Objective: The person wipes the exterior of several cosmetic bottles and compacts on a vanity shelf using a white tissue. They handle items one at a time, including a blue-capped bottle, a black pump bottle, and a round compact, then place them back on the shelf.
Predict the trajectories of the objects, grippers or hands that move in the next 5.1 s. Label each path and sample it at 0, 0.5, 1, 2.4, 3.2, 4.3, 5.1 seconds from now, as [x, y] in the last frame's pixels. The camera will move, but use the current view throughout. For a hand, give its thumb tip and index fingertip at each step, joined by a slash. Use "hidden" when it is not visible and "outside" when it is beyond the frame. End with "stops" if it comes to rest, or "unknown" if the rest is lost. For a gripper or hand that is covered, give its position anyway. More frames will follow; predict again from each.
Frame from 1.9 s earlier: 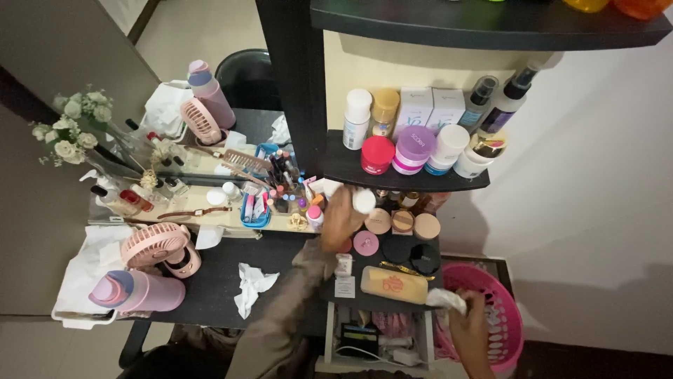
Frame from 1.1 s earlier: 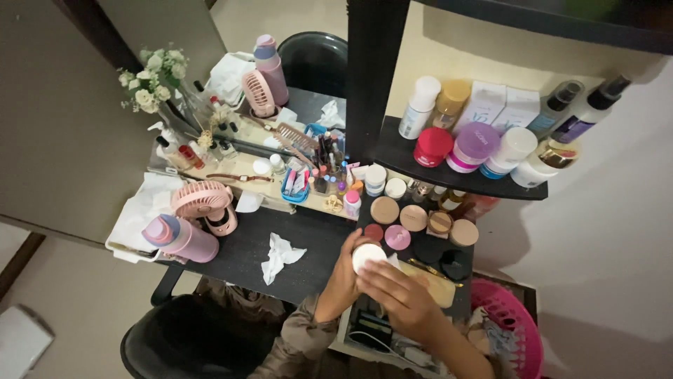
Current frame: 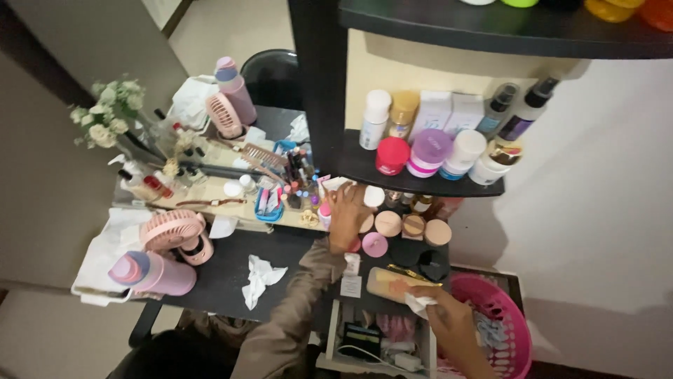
white wiping tissue: [420, 304] [435, 307] [419, 290] [368, 302] [454, 314] hidden hidden
small white round jar: [348, 192] [348, 192] [351, 192] [374, 273] [353, 191] stops
left hand: [376, 211]/[366, 187] [364, 201]/[346, 175] [353, 205]/[343, 184] [382, 289]/[364, 252] [356, 200]/[344, 180] [328, 278]/[328, 277] [340, 359]/[332, 301]
right hand: [430, 301]/[415, 294] [444, 310]/[430, 295] [431, 294]/[424, 279] [376, 330]/[358, 316] [456, 315]/[447, 305] [450, 353]/[451, 347] [425, 372]/[460, 316]

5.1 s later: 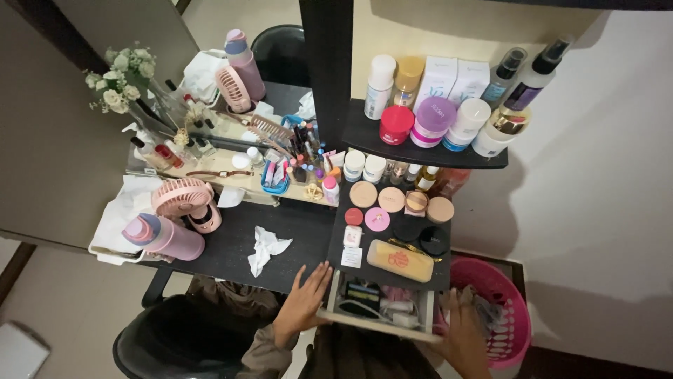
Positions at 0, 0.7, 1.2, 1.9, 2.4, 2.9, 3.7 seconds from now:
vanity drawer: [381, 307] [375, 302] [379, 290] [379, 289] [391, 296] [401, 289] hidden
left hand: [336, 324]/[331, 269] [333, 303]/[333, 262] [337, 294]/[333, 261] [334, 281]/[333, 261] [331, 281]/[337, 261] [335, 278]/[337, 258] [354, 223]/[353, 217]
right hand: [418, 341]/[455, 290] [426, 327]/[444, 282] [429, 318]/[445, 281] [432, 305]/[443, 284] [431, 304]/[443, 282] [449, 310]/[441, 287] [654, 104]/[658, 90]

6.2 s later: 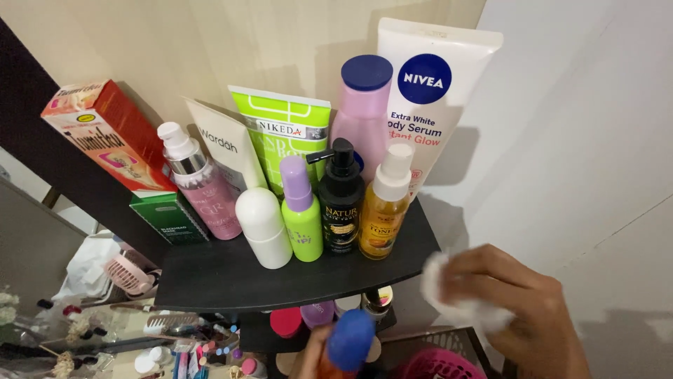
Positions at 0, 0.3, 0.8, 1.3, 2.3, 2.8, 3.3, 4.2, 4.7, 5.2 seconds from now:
white wiping tissue: [457, 298] [440, 345] [524, 219] [473, 189] [410, 344] [377, 244] [365, 251] [409, 338] [393, 327] [414, 357]
orange bottle with blue cap: [345, 350] [390, 342] [483, 193] [438, 182] [442, 175] stops
yellow toner spray bottle: [385, 205] [385, 205] [385, 205] [385, 205] [358, 344] [297, 338] [301, 336] [370, 328] [356, 349] [357, 344]
left hand: [367, 366]/[342, 324] [382, 364]/[376, 324] [360, 353]/[364, 336] [306, 311]/[312, 287] [354, 304]/[357, 302] [313, 333]/[293, 312] [317, 334]/[298, 312] [380, 350]/[358, 310] [378, 359]/[359, 312] outside/[365, 311]
right hand: [452, 294]/[445, 294] [411, 336]/[415, 324] [460, 222]/[472, 187] [412, 210]/[454, 167] [361, 372]/[373, 302] [379, 287]/[371, 262] [363, 294]/[349, 257] [379, 353]/[413, 315] [396, 365]/[386, 372] [408, 353]/[399, 325]

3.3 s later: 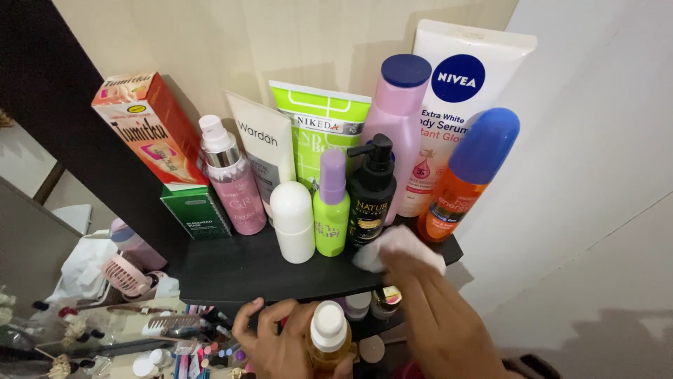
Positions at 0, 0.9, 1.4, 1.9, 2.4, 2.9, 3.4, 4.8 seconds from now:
white wiping tissue: [397, 251] [429, 339] [410, 328] [429, 358] [452, 311] [440, 282] [459, 280] [484, 329]
yellow toner spray bottle: [328, 337] [391, 328] [378, 349] [392, 341] [448, 264] [429, 212] [419, 188] [419, 188]
black pump bottle: [371, 193] [371, 193] [371, 193] [371, 193] [371, 193] [371, 193] [371, 193] outside
left hand: [345, 335]/[321, 312] [400, 351]/[378, 311] [399, 360]/[379, 313] outside/[392, 311] [393, 347]/[366, 258] [393, 236]/[335, 159] [403, 198]/[352, 120] outside/[361, 338]
right hand: [397, 293]/[381, 257] [399, 354]/[432, 316] [413, 366]/[406, 373] [423, 355]/[413, 327] [407, 314]/[423, 276] [404, 266]/[448, 251] [422, 254]/[448, 251] [459, 320]/[488, 310]

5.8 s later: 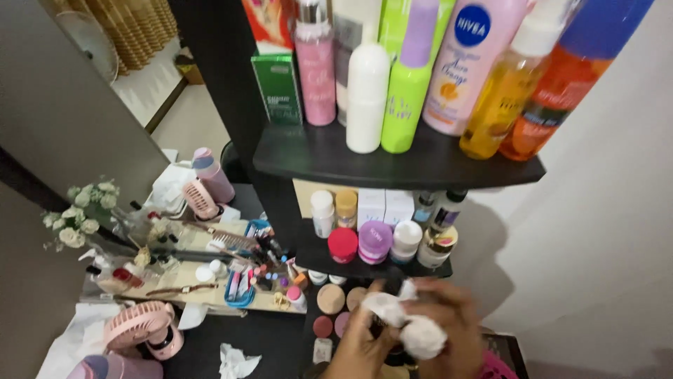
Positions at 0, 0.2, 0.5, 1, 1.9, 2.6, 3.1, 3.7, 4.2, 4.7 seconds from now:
white wiping tissue: [408, 321] [432, 320] [400, 360] outside outside outside outside outside outside outside
black pump bottle: [389, 300] [390, 332] [375, 350] outside outside outside outside outside outside outside
left hand: [394, 323]/[379, 281] [380, 335]/[386, 296] [360, 352]/[375, 321] outside/[382, 364] outside outside outside outside outside outside/[372, 375]
right hand: [417, 334]/[406, 308] [432, 326]/[437, 311] [423, 370]/[402, 359] outside outside outside outside outside outside outside/[413, 377]

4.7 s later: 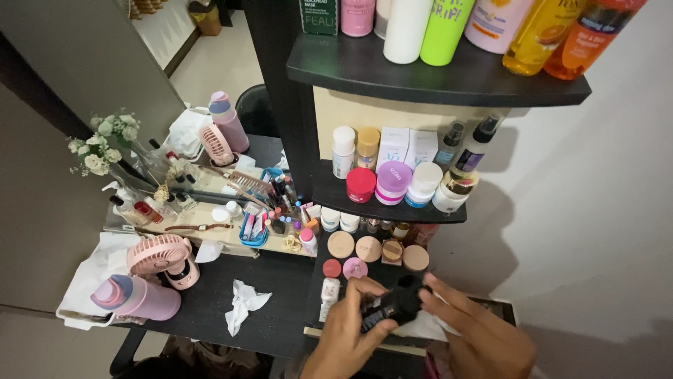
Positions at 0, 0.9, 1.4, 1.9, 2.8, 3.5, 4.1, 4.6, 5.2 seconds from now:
white wiping tissue: [426, 326] [472, 205] [508, 112] [513, 107] [547, 113] [429, 86] [363, 70] [284, 51] [443, 164]
black pump bottle: [393, 303] [494, 71] [506, 22] [516, 15] outside stops
green spray bottle with purple cap: [446, 32] [446, 32] [446, 32] [446, 32] [446, 32] [330, 38] [217, 48] [173, 66] [413, 67]
white roll-on bottle: [406, 31] [406, 31] [406, 31] [406, 31] [406, 31] [305, 36] [197, 54] [154, 73] [365, 41]
left hand: [393, 315]/[381, 296] [515, 110]/[466, 59] [502, 42]/outside [515, 35]/outside outside outside outside [203, 24]/outside [432, 37]/outside
right hand: [445, 323]/[422, 295] [456, 183]/[517, 140] [488, 92]/[515, 62] [492, 89]/[523, 69] [514, 135]/[558, 91] [461, 92]/[458, 78] [354, 94]/[378, 54] [279, 86]/[299, 41] [469, 195]/[457, 141]

